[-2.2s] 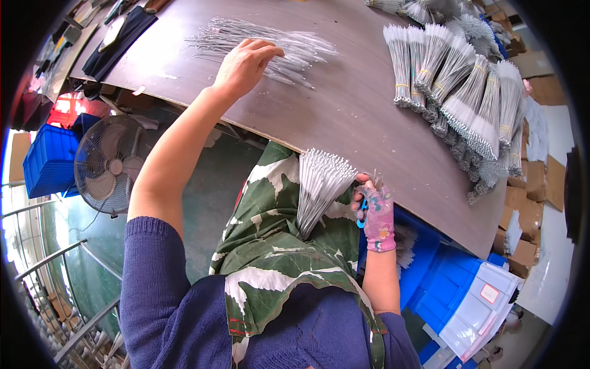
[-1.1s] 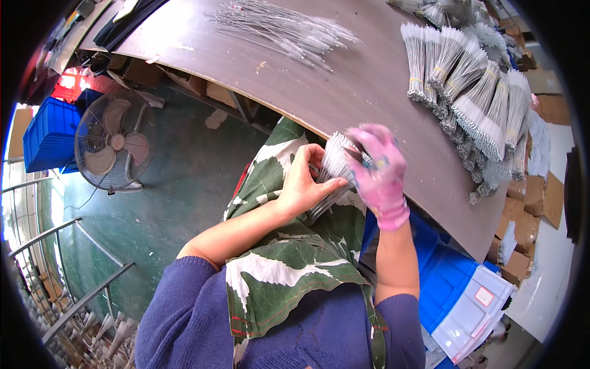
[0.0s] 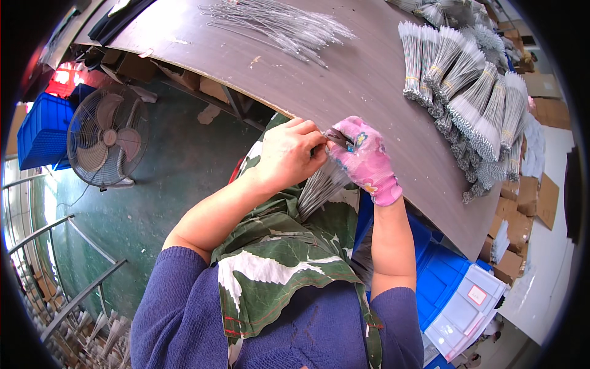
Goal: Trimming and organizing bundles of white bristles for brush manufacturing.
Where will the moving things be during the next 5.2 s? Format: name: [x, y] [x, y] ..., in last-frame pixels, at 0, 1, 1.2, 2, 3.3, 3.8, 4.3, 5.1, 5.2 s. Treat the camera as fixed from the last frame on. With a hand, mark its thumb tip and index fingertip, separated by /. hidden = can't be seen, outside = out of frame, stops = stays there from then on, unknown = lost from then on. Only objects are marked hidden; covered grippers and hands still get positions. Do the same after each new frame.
bundle of white-bristled wire brushes: [323, 183] [328, 156] [324, 144] [329, 154] [328, 159] [331, 154] [340, 157] [344, 162] [345, 161]
small blue-handled scissors: [342, 140] [359, 188] [353, 183] [340, 193] [336, 194] [347, 187] [388, 170] [375, 200] [378, 200]
left hand: [322, 147]/[322, 144] [335, 188]/[330, 169] [333, 171]/[332, 153] [328, 163]/[333, 149] [324, 165]/[327, 150] [333, 173]/[331, 155] [346, 190]/[336, 162] [341, 197]/[345, 177] [344, 194]/[347, 181]
right hand: [334, 147]/[335, 134] [342, 185]/[350, 166] [341, 185]/[346, 161] [350, 181]/[328, 191] [340, 185]/[329, 190] [354, 189]/[349, 184] [372, 164]/[375, 150] [365, 189]/[366, 176] [362, 193]/[367, 177]

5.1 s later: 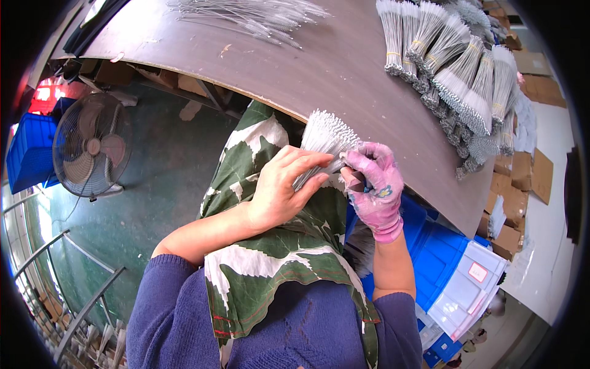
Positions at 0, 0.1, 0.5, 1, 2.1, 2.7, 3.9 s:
small blue-handled scissors: [362, 182] [365, 181] [361, 170] [376, 203] [372, 201] [365, 194] [370, 199]
single thin wire brush: hidden hidden [334, 167] [347, 205] [353, 194] [354, 188] [356, 198]
left hand: [326, 181]/[328, 160] [329, 178]/[330, 163] [332, 175]/[331, 168] [343, 200]/[345, 202] [349, 191]/[354, 191] [348, 181]/[349, 191] [358, 193]/[358, 203]
right hand: [351, 171]/[350, 156] [348, 175]/[351, 157] [348, 171]/[349, 157] [384, 188]/[367, 198] [381, 201]/[373, 205] [371, 190]/[369, 198] [375, 199]/[386, 201]

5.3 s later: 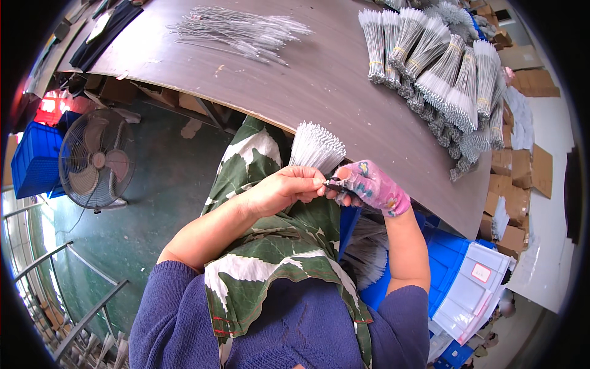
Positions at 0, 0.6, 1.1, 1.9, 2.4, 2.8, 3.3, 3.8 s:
bundle of white-bristled wire brushes: [314, 152] [314, 152] [314, 152] [314, 149] [306, 161] [304, 157] [313, 155] [314, 155]
small blue-handled scissors: [336, 185] [343, 189] [346, 187] [354, 141] [344, 142] [348, 166] [353, 176] [355, 173]
single thin wire brush: [325, 183] [334, 183] [334, 181] [304, 187] [293, 153] [286, 129] hidden hidden
left hand: [319, 181]/[322, 188] [331, 181]/[332, 191] [327, 179]/[332, 181] [311, 168]/[313, 171] [229, 7]/[245, 2] [291, 146]/[286, 130] [315, 177]/[298, 157] [316, 177]/[298, 156]
right hand: [341, 170]/[334, 189] [360, 185]/[340, 186] [353, 185]/[345, 190] [342, 141]/[341, 131] [329, 141]/[323, 138] [331, 168]/[333, 155] [333, 174]/[339, 163] [336, 171]/[339, 162]

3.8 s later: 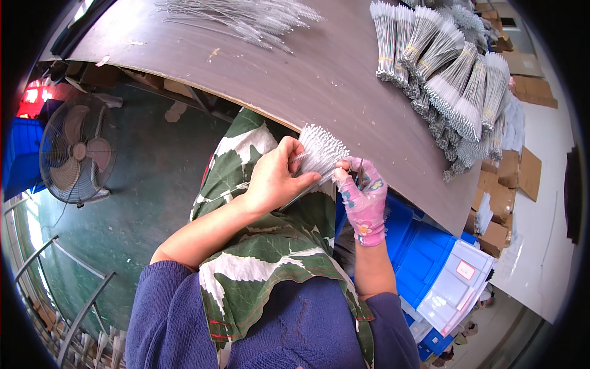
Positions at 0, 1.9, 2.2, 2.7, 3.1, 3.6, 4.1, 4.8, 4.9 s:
bundle of white-bristled wire brushes: [319, 159] [313, 159] [309, 159] [308, 158] [310, 161] [309, 160] [305, 157] [301, 148] [303, 149]
small blue-handled scissors: [359, 177] [360, 165] [359, 164] [352, 160] [468, 132] [350, 78] [332, 178] [349, 173] [356, 169]
single thin wire brush: hidden hidden hidden [323, 165] [401, 96] hidden hidden hidden hidden
left hand: [316, 178]/[297, 154] [320, 186]/[299, 146] [305, 174]/[306, 158] [307, 176]/[307, 157] [303, 173]/[307, 157] [298, 169]/[301, 151] [316, 191]/[283, 144] [305, 172]/[308, 158] [305, 172]/[308, 157]
right hand: [339, 174]/[343, 164] [349, 161]/[352, 155] [344, 165]/[344, 159] [335, 162]/[340, 159] [492, 106]/[484, 102] [345, 46]/[343, 43] [317, 178]/[323, 161] [339, 172]/[332, 163] [341, 168]/[335, 158]

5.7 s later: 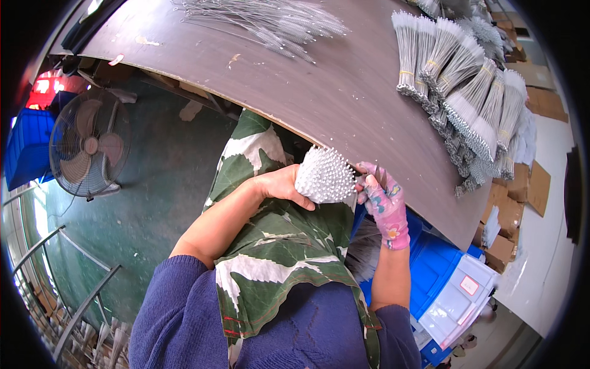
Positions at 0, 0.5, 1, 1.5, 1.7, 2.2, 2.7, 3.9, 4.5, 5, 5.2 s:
bundle of white-bristled wire brushes: [324, 176] [323, 191] [316, 193] [314, 188] [313, 189] [312, 192] [314, 195] [317, 199] [318, 199] [317, 198] [315, 193]
small blue-handled scissors: [380, 182] [377, 191] [384, 201] [375, 193] [373, 208] [359, 210] [355, 209] hidden [360, 214] [357, 219] [372, 204]
left hand: [310, 209]/[325, 183] [306, 224]/[324, 202] [300, 226]/[319, 204] [299, 223]/[318, 199] [296, 224]/[317, 201] [296, 222]/[314, 204] [294, 226]/[315, 206] [296, 227]/[317, 209] [296, 227]/[318, 210] [295, 226]/[316, 209] [296, 225]/[318, 205]
right hand: [368, 176]/[360, 166] [373, 195]/[365, 183] [365, 208]/[360, 198] [361, 194]/[357, 189] [383, 193]/[356, 205] [363, 205]/[358, 217] [355, 202]/[355, 216] [356, 206]/[369, 209] [364, 213]/[369, 220] [358, 214]/[363, 222] [374, 197]/[364, 208]

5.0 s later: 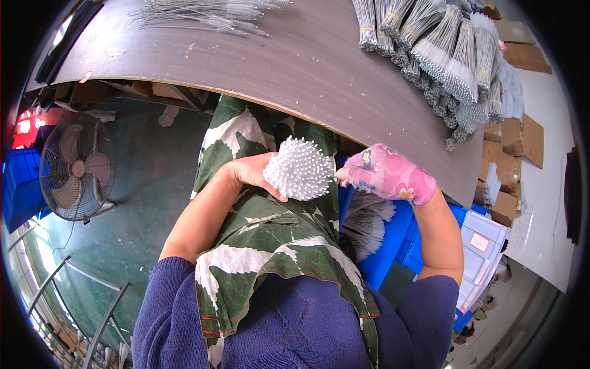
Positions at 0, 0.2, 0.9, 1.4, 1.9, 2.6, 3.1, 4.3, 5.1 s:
bundle of white-bristled wire brushes: [299, 170] [296, 165] [301, 147] [291, 123] [296, 132] [290, 132] [291, 169] [305, 161] [305, 176]
small blue-handled scissors: [341, 180] [353, 161] [351, 144] [373, 118] [343, 25] [347, 119] [333, 170] [371, 170] [357, 178]
single thin wire brush: hidden hidden hidden [329, 130] outside hidden hidden hidden hidden
left hand: [282, 203]/[300, 181] [282, 201]/[301, 177] [291, 191]/[309, 161] [298, 156]/[295, 138] [298, 159]/[299, 146] [296, 159]/[295, 139] [301, 185]/[304, 157] [303, 187]/[318, 167] [302, 199]/[310, 175]
right hand: [340, 174]/[349, 183] [352, 152]/[347, 168] [335, 151]/[334, 141] [362, 108]/[360, 109] outside [327, 128]/[325, 112] [308, 172]/[312, 161] [360, 176]/[351, 164] [353, 190]/[344, 186]

